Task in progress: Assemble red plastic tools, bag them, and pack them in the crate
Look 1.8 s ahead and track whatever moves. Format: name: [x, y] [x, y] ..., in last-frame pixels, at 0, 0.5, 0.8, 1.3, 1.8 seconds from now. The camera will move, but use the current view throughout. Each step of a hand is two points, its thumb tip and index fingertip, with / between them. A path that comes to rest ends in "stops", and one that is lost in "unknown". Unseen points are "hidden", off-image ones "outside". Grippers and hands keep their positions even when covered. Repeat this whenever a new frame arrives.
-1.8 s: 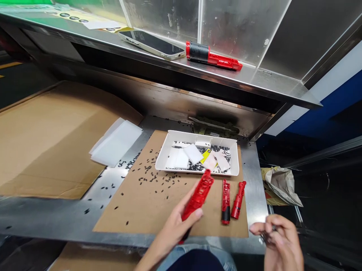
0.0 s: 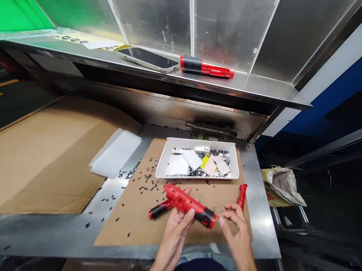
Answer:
red and black plastic tool: [189, 205] [198, 213] [195, 224] [195, 205] [174, 203]
left hand: [194, 207]/[187, 192] [210, 216]/[204, 203] [216, 227]/[208, 212] [201, 204]/[196, 193] [168, 199]/[184, 193]
right hand: [221, 218]/[217, 219] [222, 220]/[217, 215] [224, 219]/[218, 214] [232, 222]/[229, 225] [214, 212]/[213, 208]

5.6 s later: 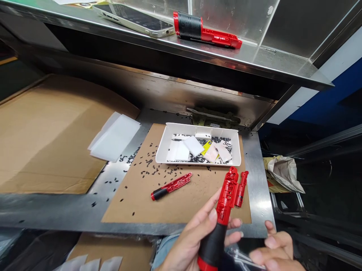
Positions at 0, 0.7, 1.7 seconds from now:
small metal nippers: [244, 260] [230, 260] [233, 258]
right hand: outside/[252, 265] outside/[238, 266] [235, 263]/[241, 269]

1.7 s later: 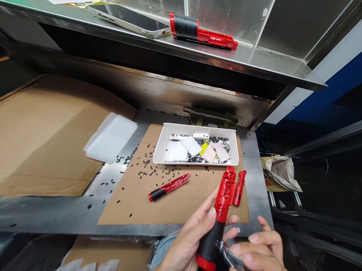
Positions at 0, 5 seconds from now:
small metal nippers: [230, 256] [210, 185]
right hand: [232, 260]/[238, 266] [225, 149]/[228, 135]

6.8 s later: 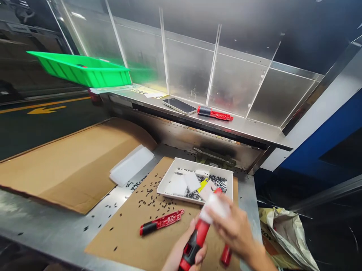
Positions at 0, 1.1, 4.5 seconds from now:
red and black plastic tool: [199, 232] [198, 230] [179, 239]
white foam pad: [215, 209] [219, 201] [225, 219]
left hand: [196, 219]/[203, 249] [196, 235]/[190, 252] [176, 253]/[178, 240]
right hand: [216, 225]/[205, 211] [217, 223]/[204, 215] [221, 225]/[220, 209]

